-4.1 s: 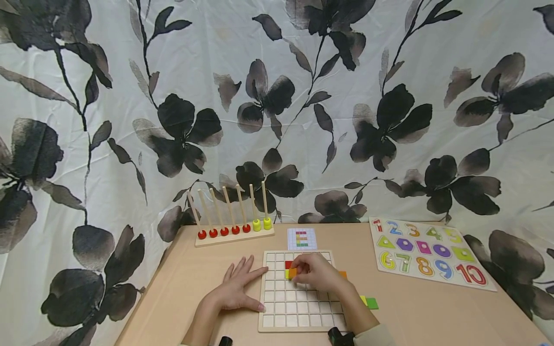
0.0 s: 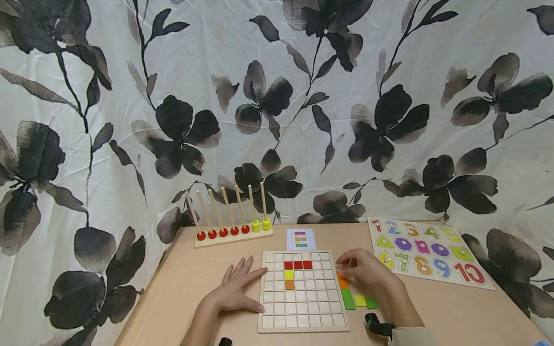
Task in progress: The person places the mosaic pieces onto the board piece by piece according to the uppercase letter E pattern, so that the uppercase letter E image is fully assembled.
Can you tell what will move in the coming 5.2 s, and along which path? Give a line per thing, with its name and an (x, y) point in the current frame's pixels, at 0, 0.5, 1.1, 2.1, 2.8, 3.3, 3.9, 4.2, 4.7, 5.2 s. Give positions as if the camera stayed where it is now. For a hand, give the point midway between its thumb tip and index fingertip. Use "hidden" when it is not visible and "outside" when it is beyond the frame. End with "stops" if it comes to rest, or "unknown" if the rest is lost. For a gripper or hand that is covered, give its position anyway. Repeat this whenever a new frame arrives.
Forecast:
orange square tile: (341, 276) (341, 276) (341, 275) (340, 262) (326, 261) (317, 264) (308, 269) (303, 274) (301, 281) (299, 284)
right hand: (338, 270) (338, 277) (338, 277) (336, 262) (324, 261) (316, 265) (305, 272) (300, 277) (298, 284) (298, 287)

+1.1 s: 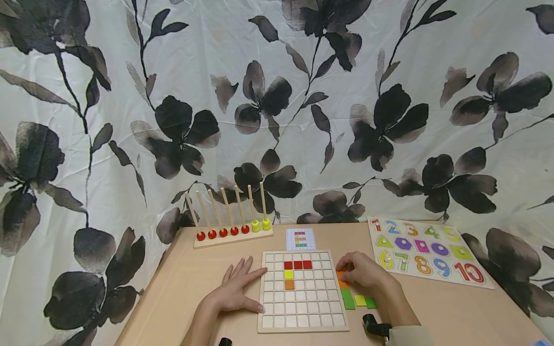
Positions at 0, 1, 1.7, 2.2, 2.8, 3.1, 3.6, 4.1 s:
orange square tile: (341, 275) (340, 261) (326, 261) (317, 263) (308, 269) (302, 274) (301, 281) (299, 284)
right hand: (338, 277) (336, 261) (324, 261) (316, 265) (305, 272) (300, 277) (298, 284) (298, 287)

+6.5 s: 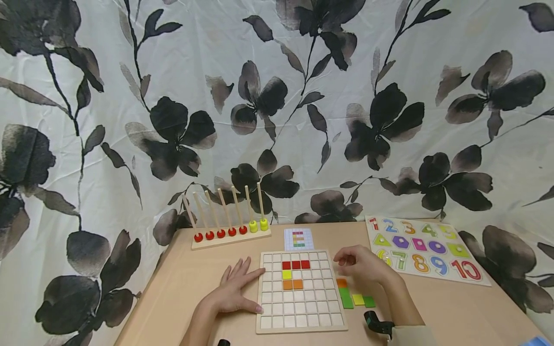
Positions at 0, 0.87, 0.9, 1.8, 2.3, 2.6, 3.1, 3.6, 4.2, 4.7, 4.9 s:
orange square tile: (342, 283) (341, 282) (341, 282) (341, 279) (341, 274) (342, 275) (343, 271) (338, 258) (327, 258) (320, 260) (316, 264)
right hand: (335, 269) (338, 283) (338, 283) (339, 280) (340, 277) (340, 277) (340, 273) (338, 260) (325, 258) (320, 261) (316, 266)

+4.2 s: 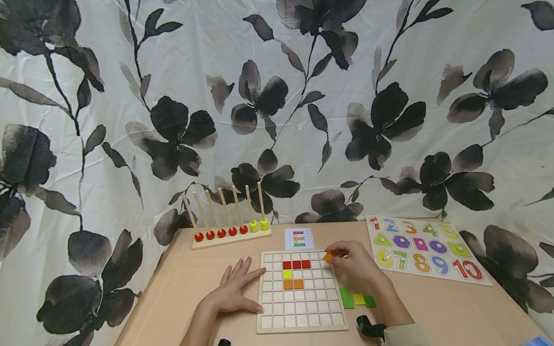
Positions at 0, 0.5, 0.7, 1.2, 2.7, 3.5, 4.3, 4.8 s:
orange square tile: (328, 258) (320, 260) (317, 264) (312, 276) (308, 283) stops
right hand: (326, 258) (321, 261) (316, 266) (311, 279) (307, 287) (342, 267) (356, 296) (356, 302)

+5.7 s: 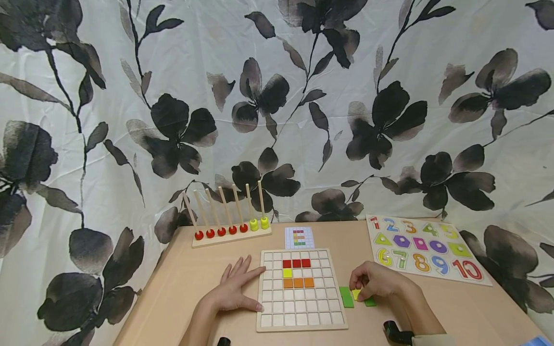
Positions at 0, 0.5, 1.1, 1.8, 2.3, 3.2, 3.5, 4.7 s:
yellow square tile: (356, 293) (355, 290) (337, 259) (300, 261) (296, 276) (289, 289) stops
right hand: (353, 297) (352, 292) (337, 260) (299, 265) (295, 279) (287, 295) stops

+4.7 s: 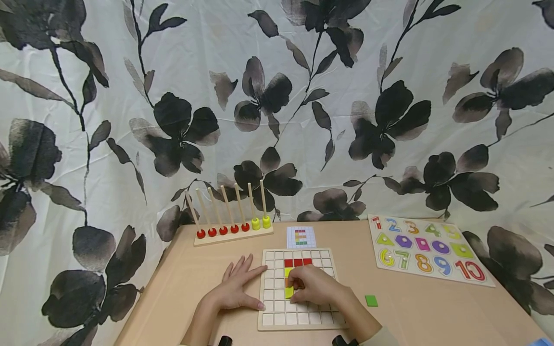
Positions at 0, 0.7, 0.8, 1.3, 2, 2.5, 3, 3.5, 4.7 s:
green square tile: (346, 291) (346, 291) (346, 291) (346, 291) (346, 291) (346, 291) (346, 291) (348, 285) (334, 269)
right hand: (287, 297) (287, 298) (288, 295) (318, 273) (346, 269) (344, 284) (344, 292) (346, 288) (334, 270)

